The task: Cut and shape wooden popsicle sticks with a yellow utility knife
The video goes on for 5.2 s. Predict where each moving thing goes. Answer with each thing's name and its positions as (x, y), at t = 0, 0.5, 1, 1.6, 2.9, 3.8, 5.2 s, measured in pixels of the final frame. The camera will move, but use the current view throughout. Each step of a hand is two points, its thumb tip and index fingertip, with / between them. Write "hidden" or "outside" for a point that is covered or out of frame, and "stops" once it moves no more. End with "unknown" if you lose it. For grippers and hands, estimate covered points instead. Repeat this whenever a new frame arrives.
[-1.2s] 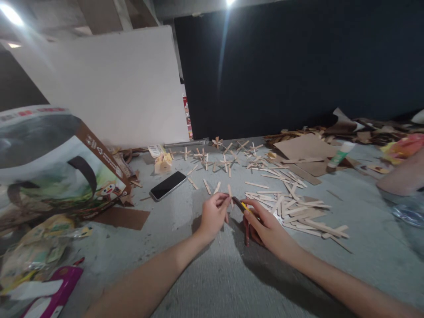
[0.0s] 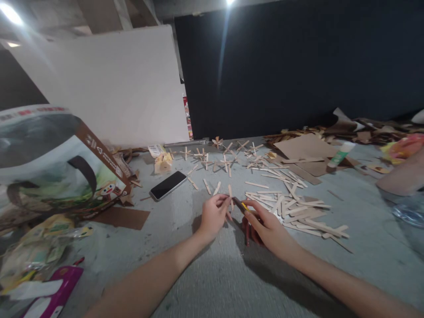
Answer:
wooden popsicle stick: (231, 196) (230, 195) (230, 195) (230, 196) (230, 201) stops
right hand: (242, 210)/(239, 208) (242, 210)/(239, 216) (242, 211)/(234, 207) (244, 211)/(233, 204) (247, 212)/(234, 202) (246, 212)/(234, 199) (244, 213)/(233, 204)

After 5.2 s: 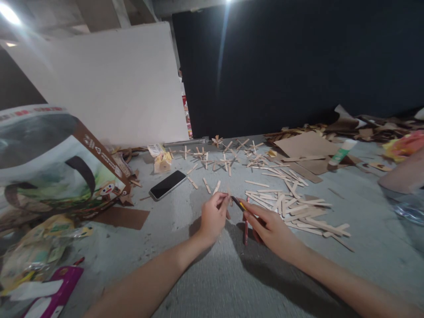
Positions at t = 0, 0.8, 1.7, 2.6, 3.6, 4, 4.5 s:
yellow and black utility knife: (245, 209) (246, 211) (248, 215) (248, 217) (247, 223) stops
wooden popsicle stick: (228, 203) (229, 196) (229, 194) (229, 195) (226, 198) stops
right hand: (244, 213)/(233, 203) (240, 212)/(231, 206) (241, 209)/(236, 219) (240, 210)/(232, 216) (236, 214)/(238, 228) stops

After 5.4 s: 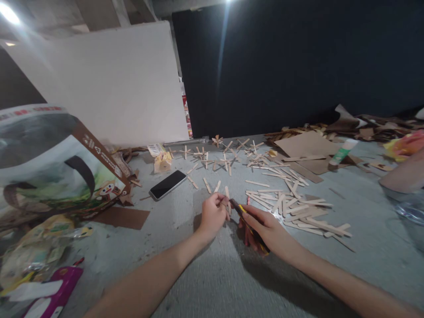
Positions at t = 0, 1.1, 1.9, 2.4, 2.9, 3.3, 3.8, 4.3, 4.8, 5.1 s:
right hand: (238, 212)/(239, 225) (239, 212)/(239, 222) (240, 211)/(233, 209) (240, 212)/(233, 207) (240, 212)/(234, 212) (240, 210)/(235, 212) (240, 211)/(236, 214) (240, 210)/(239, 216) (240, 210)/(240, 218) (239, 210)/(240, 219)

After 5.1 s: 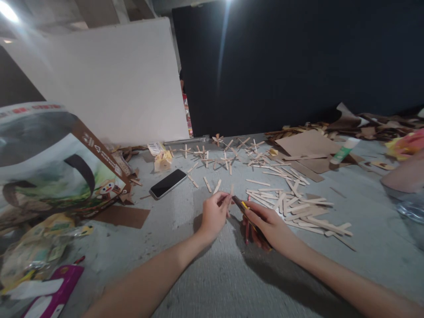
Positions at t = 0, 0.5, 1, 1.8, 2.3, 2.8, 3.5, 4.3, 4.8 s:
yellow and black utility knife: (249, 216) (250, 216) (251, 218) (251, 222) (252, 223) (253, 220) (259, 207) (257, 206) (258, 204)
right hand: (240, 209)/(240, 218) (240, 209)/(240, 217) (241, 208)/(241, 217) (239, 209)/(241, 221) (242, 208)/(242, 222) (243, 207)/(242, 218) (249, 199)/(249, 202) (243, 205)/(249, 210) (244, 203)/(248, 207)

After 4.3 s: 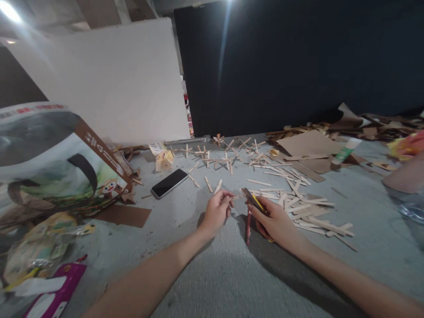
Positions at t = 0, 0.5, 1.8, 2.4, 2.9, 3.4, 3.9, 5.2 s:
yellow and black utility knife: (258, 206) (259, 203) (244, 201) (243, 201) (243, 201) (236, 201) (235, 197) (240, 205)
wooden popsicle stick: (233, 199) (237, 199) (238, 207) (237, 206) (236, 205) (231, 204) (222, 198) (225, 189)
left hand: (233, 194)/(233, 198) (236, 196)/(233, 201) (230, 203)/(224, 203) (231, 203)/(224, 202) (231, 203)/(224, 202) (226, 201)/(222, 200) (199, 184)/(198, 179) (228, 193)/(230, 184)
right hand: (244, 204)/(250, 210) (245, 203)/(249, 207) (245, 202)/(243, 207) (244, 203)/(242, 206) (245, 203)/(242, 207) (242, 198)/(248, 206) (235, 197)/(247, 208) (240, 205)/(236, 202)

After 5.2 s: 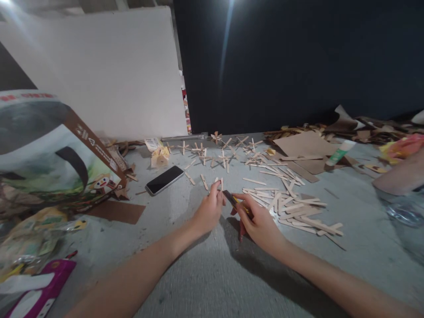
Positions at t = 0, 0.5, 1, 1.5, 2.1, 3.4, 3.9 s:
yellow and black utility knife: (235, 203) (235, 205) (235, 206) (234, 211) (236, 214) (239, 221) (246, 201)
left hand: (223, 191)/(225, 183) (223, 189)/(226, 191) (224, 189)/(228, 196) (226, 190)/(222, 200) (225, 190)/(229, 197) (224, 188)/(227, 189) (230, 190)/(226, 189)

